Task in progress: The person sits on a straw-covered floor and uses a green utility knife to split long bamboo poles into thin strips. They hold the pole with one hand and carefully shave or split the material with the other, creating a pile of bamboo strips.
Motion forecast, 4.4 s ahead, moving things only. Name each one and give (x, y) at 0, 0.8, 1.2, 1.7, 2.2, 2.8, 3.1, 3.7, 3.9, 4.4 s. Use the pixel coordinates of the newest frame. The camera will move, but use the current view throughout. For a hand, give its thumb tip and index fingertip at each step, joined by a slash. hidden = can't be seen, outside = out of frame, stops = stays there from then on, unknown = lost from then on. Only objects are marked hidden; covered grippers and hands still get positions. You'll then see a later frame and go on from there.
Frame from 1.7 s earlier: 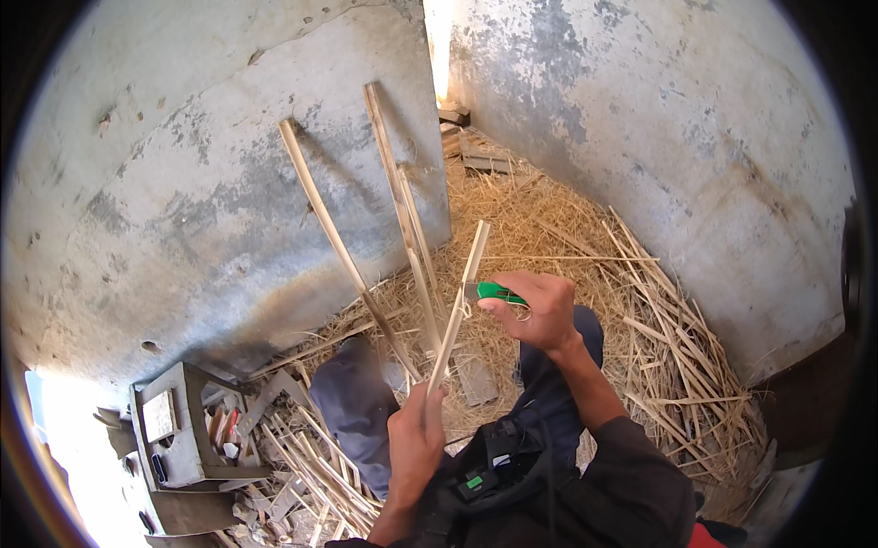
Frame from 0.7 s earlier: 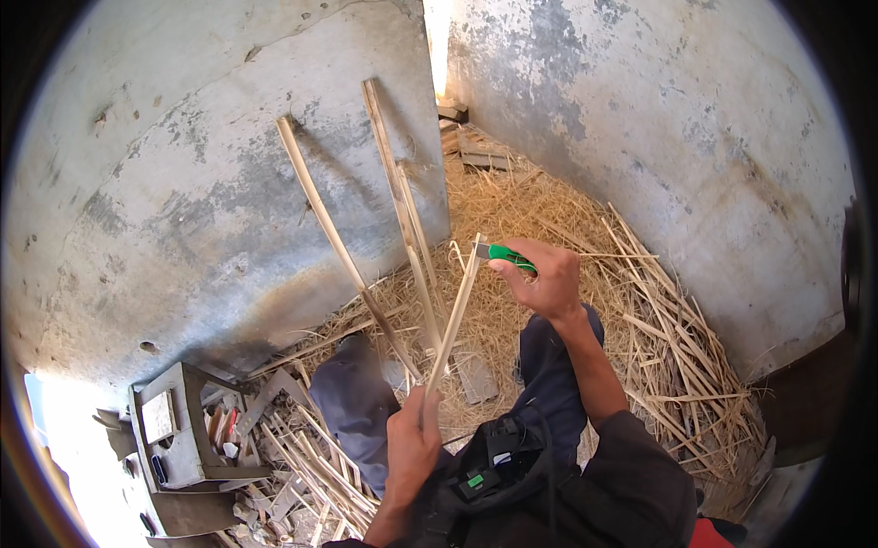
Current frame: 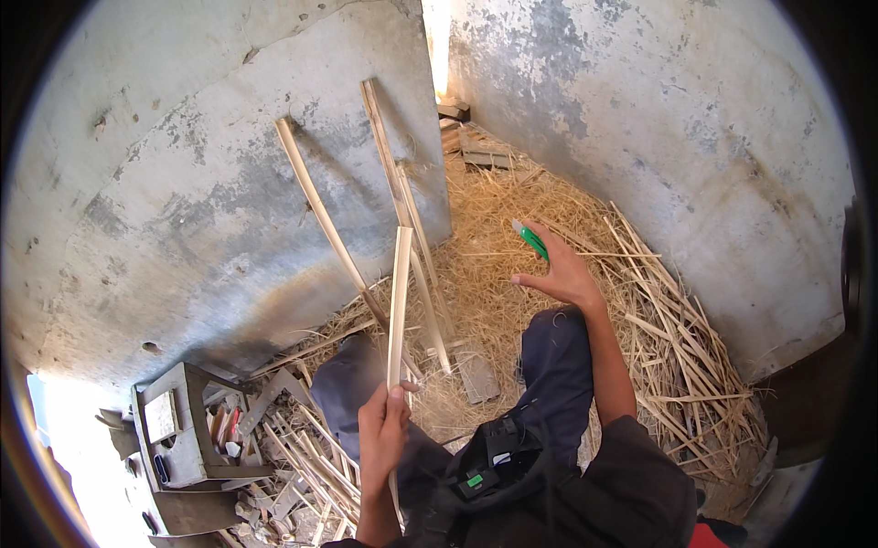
green utility knife: (532, 240) (501, 293) (495, 283) (478, 334) (482, 330) (530, 281) (490, 359) (617, 266) (535, 302) (482, 307)
flat pale bamboo strip: (397, 326) (448, 321) (457, 323) (455, 313) (455, 310) (436, 317) (444, 313) (417, 311) (430, 310) (448, 313)
left hand: (396, 388)/(416, 394) (429, 382)/(434, 405) (434, 383)/(444, 409) (432, 380)/(442, 400) (436, 386)/(440, 395) (424, 393)/(429, 407) (430, 388)/(432, 396) (412, 378)/(417, 393) (414, 378)/(427, 405) (429, 386)/(436, 401)
right hand: (516, 275)/(531, 224) (471, 306)/(463, 277) (469, 297)/(464, 282) (465, 351)/(474, 323) (468, 346)/(480, 316) (515, 289)/(518, 274) (477, 378)/(482, 345) (634, 267)/(592, 263) (529, 314)/(522, 296) (469, 319)/(479, 296)

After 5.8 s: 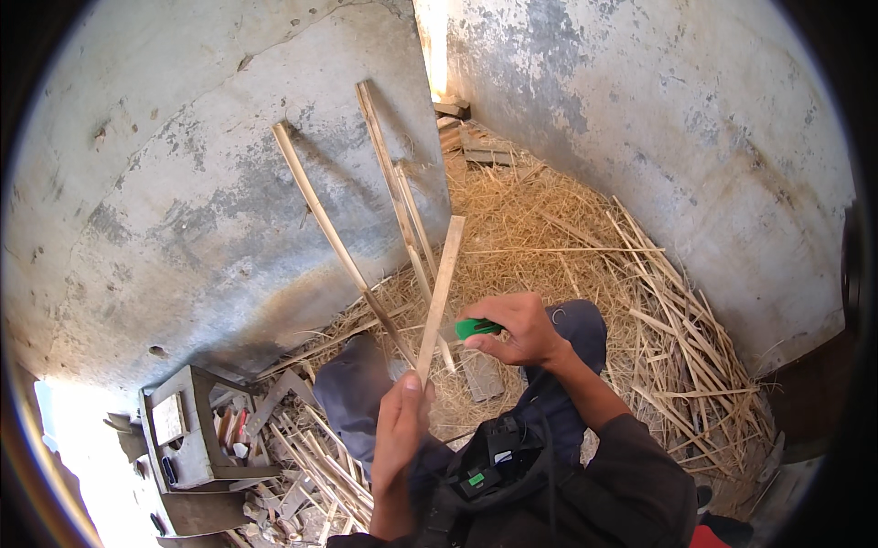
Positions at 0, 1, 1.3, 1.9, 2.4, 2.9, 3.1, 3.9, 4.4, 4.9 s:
green utility knife: (475, 327) (526, 264) (521, 260) (514, 262) (511, 262) (525, 245) (540, 235) (556, 236) (561, 247) (537, 276)
flat pale bamboo strip: (435, 314) (439, 313) (453, 316) (451, 317) (456, 316) (451, 316) (461, 315) (461, 318) (426, 310) (427, 309)
left hand: (409, 375)/(428, 399) (419, 379)/(428, 394) (424, 380)/(431, 392) (427, 381)/(434, 387) (427, 381)/(435, 389) (426, 384)/(434, 392) (430, 383)/(437, 392) (431, 385)/(437, 393) (408, 375)/(421, 394) (410, 372)/(422, 390)
right hand: (465, 343)/(465, 316) (487, 274)/(480, 275) (481, 274)/(476, 272) (479, 275)/(471, 278) (482, 274)/(475, 277) (500, 248)/(482, 241) (509, 233)/(488, 227) (507, 236)/(508, 223) (516, 253)/(517, 243) (503, 274)/(482, 256)

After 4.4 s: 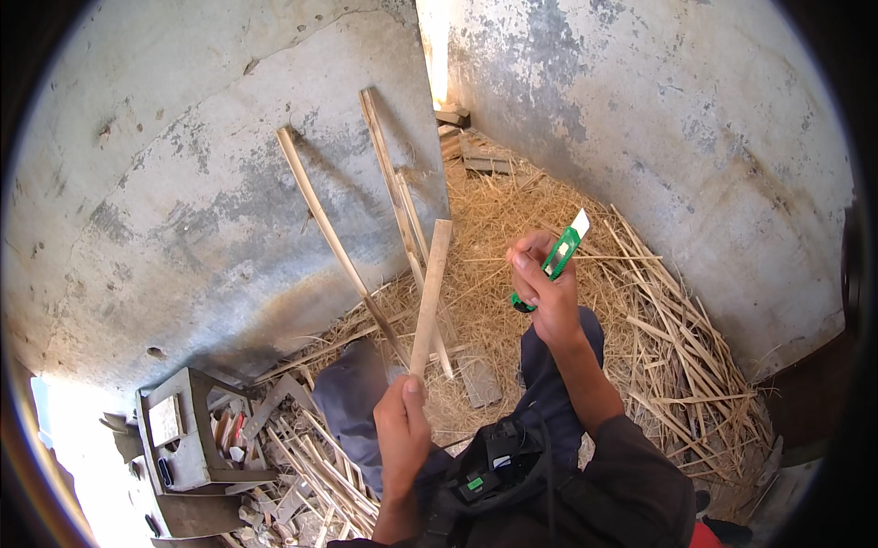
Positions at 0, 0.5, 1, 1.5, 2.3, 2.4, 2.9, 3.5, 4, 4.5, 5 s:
green utility knife: (560, 253) (536, 282) (505, 273) (514, 262) (541, 294) (543, 300) (558, 322) (577, 325) (580, 323) (625, 272) (550, 276)
flat pale bamboo strip: (427, 315) (428, 313) (439, 315) (437, 316) (434, 312) (432, 309) (334, 286) (245, 284) (181, 293) (149, 321) (386, 285)
left hand: (409, 379)/(421, 397) (411, 376)/(422, 394) (420, 381)/(426, 395) (422, 382)/(427, 394) (409, 372)/(421, 388) (406, 371)/(418, 387) (338, 350)/(357, 364) (269, 350)/(295, 363) (217, 364)/(249, 373) (189, 378)/(207, 379) (370, 364)/(386, 375)
right hand: (516, 259)/(517, 249) (503, 279)/(483, 262) (467, 281)/(467, 265) (475, 274)/(474, 275) (497, 296)/(502, 290) (499, 300)/(505, 294) (514, 322)/(521, 319) (534, 329)/(541, 324) (539, 330)/(544, 326) (602, 261)/(602, 265) (515, 278)/(514, 281)

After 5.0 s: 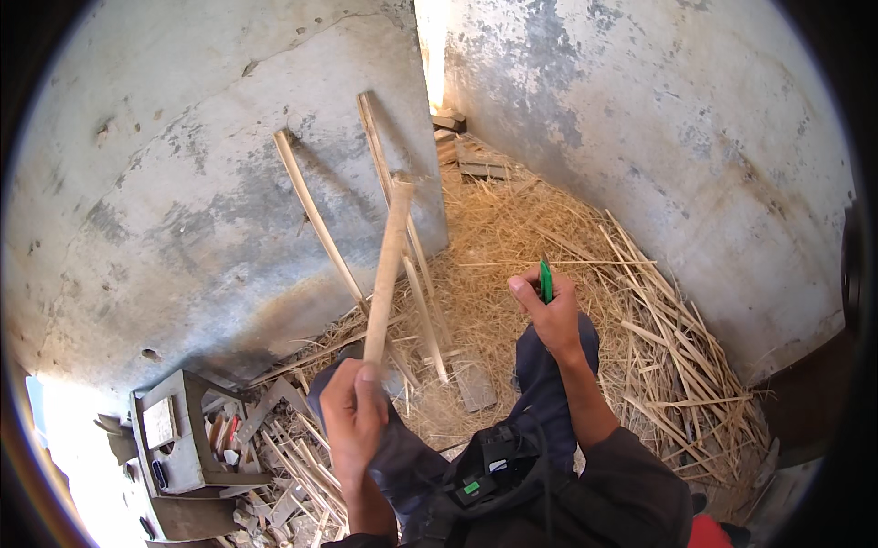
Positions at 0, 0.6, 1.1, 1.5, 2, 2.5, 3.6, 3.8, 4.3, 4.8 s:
green utility knife: (546, 281) (525, 275) (531, 280) (533, 286) (527, 267) (531, 248) (461, 352) (462, 351) (466, 349) (471, 346)
flat pale bamboo strip: (383, 289) (456, 316) (459, 316) (460, 316) (461, 325) (442, 318) (454, 248) (450, 245) (455, 248) (459, 252)
left hand: (366, 367)/(383, 378) (424, 383)/(437, 397) (426, 385)/(443, 401) (426, 386)/(445, 404) (453, 414)/(440, 381) (415, 430)/(417, 427) (424, 380)/(410, 344) (424, 380)/(413, 345) (425, 380)/(419, 349) (430, 382)/(422, 352)
right hand: (511, 283)/(510, 286) (470, 292)/(473, 283) (477, 297)/(473, 291) (488, 298)/(479, 277) (478, 281)/(468, 264) (501, 247)/(486, 235) (449, 369)/(451, 334) (451, 369)/(448, 332) (452, 365)/(454, 328) (457, 362)/(461, 325)

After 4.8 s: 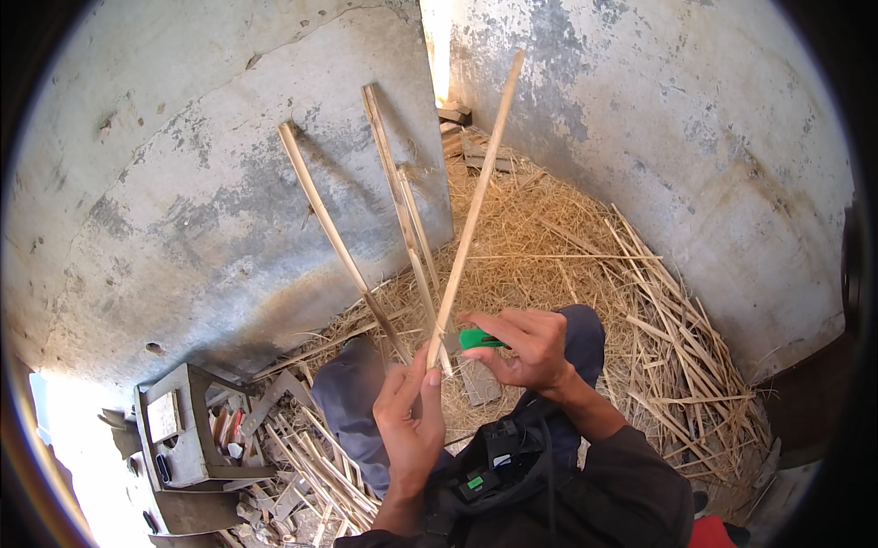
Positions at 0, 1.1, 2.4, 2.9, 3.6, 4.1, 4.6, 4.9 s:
green utility knife: (476, 338) (515, 281) (551, 217) (517, 275) (510, 317) (482, 343) (487, 325) (482, 325)
flat pale bamboo strip: (464, 244) (473, 280) (444, 307) (471, 313) (473, 269) (478, 251) (474, 255) (466, 260)
left hand: (434, 375)/(427, 345) (439, 395)/(433, 369) (423, 392)/(413, 369) (457, 372)/(436, 337) (435, 378)/(424, 354) (438, 378)/(430, 353) (436, 384)/(430, 360) (431, 386)/(425, 363)
right hand: (462, 354)/(466, 317) (500, 288)/(506, 263) (527, 220)/(531, 209) (485, 289)/(470, 288) (497, 328)/(490, 308) (466, 361)/(470, 327) (471, 340)/(476, 309) (467, 338)/(473, 309)

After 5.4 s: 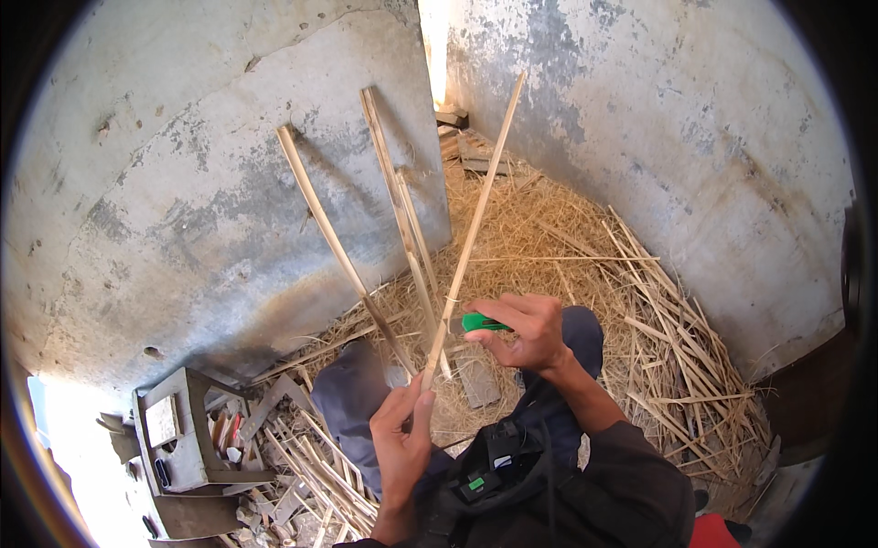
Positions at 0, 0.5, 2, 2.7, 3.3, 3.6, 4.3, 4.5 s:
green utility knife: (479, 322) (523, 221) (498, 296) (524, 286) (530, 308) (492, 324) (466, 347) (465, 346)
flat pale bamboo strip: (462, 267) (472, 289) (448, 284) (437, 285) (430, 278) (444, 264) (444, 253) (442, 256)
left hand: (428, 393)/(424, 373) (434, 410)/(430, 392) (431, 391)/(413, 374) (421, 391)/(406, 372) (421, 389)/(406, 371) (424, 388)/(415, 367) stops
right hand: (467, 334)/(473, 309) (505, 226)/(512, 210) (467, 307)/(463, 304) (489, 295)/(490, 282) (485, 313)/(487, 299) (473, 339)/(475, 312) (453, 365)/(453, 332) (454, 363)/(454, 330)

